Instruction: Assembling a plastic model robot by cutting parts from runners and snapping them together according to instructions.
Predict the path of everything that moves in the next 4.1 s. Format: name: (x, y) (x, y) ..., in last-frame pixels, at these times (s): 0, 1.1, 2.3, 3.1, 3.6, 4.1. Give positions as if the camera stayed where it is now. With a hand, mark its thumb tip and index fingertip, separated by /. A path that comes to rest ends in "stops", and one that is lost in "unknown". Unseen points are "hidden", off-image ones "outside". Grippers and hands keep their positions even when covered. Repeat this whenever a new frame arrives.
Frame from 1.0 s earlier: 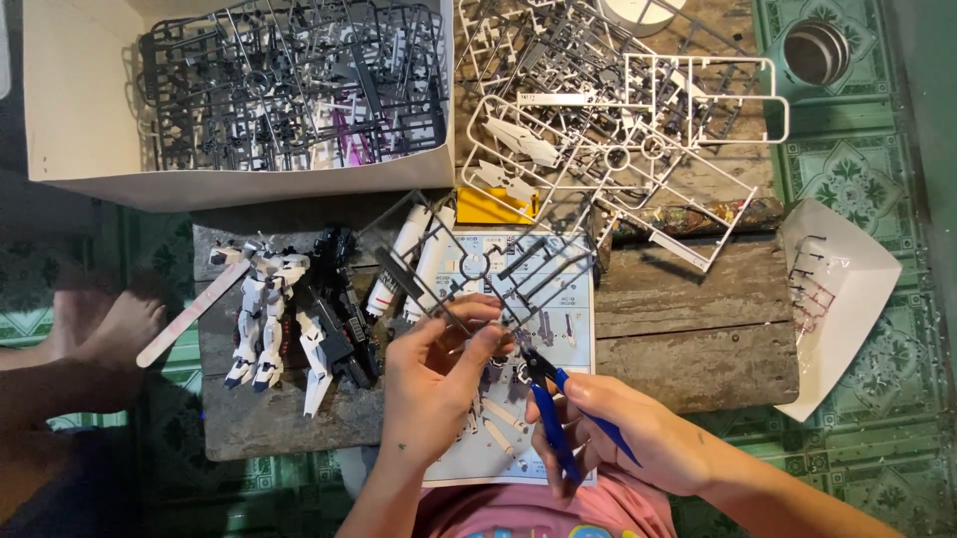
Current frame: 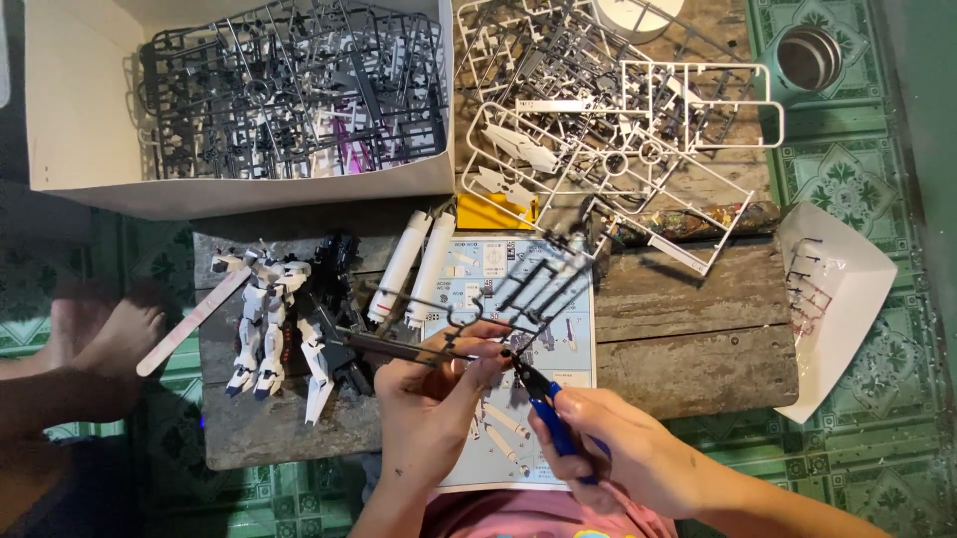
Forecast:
blue-handled nippers: (547, 407) (539, 427) (652, 133) (577, 290) (621, 295) (672, 292)
dark gray partly emptied plastic runner: (486, 306) (469, 298) (389, 125) (290, 71) (273, 66) outside
left hand: (494, 355)/(496, 358) (485, 352)/(469, 355) (473, 353)/(499, 322) (398, 293)/(445, 284) (183, 67)/(185, 68) outside
right hand: (560, 394)/(542, 443) (547, 395)/(524, 461) (575, 145)/(591, 125) (532, 312)/(528, 302) (584, 315)/(569, 308) (636, 306)/(622, 295)

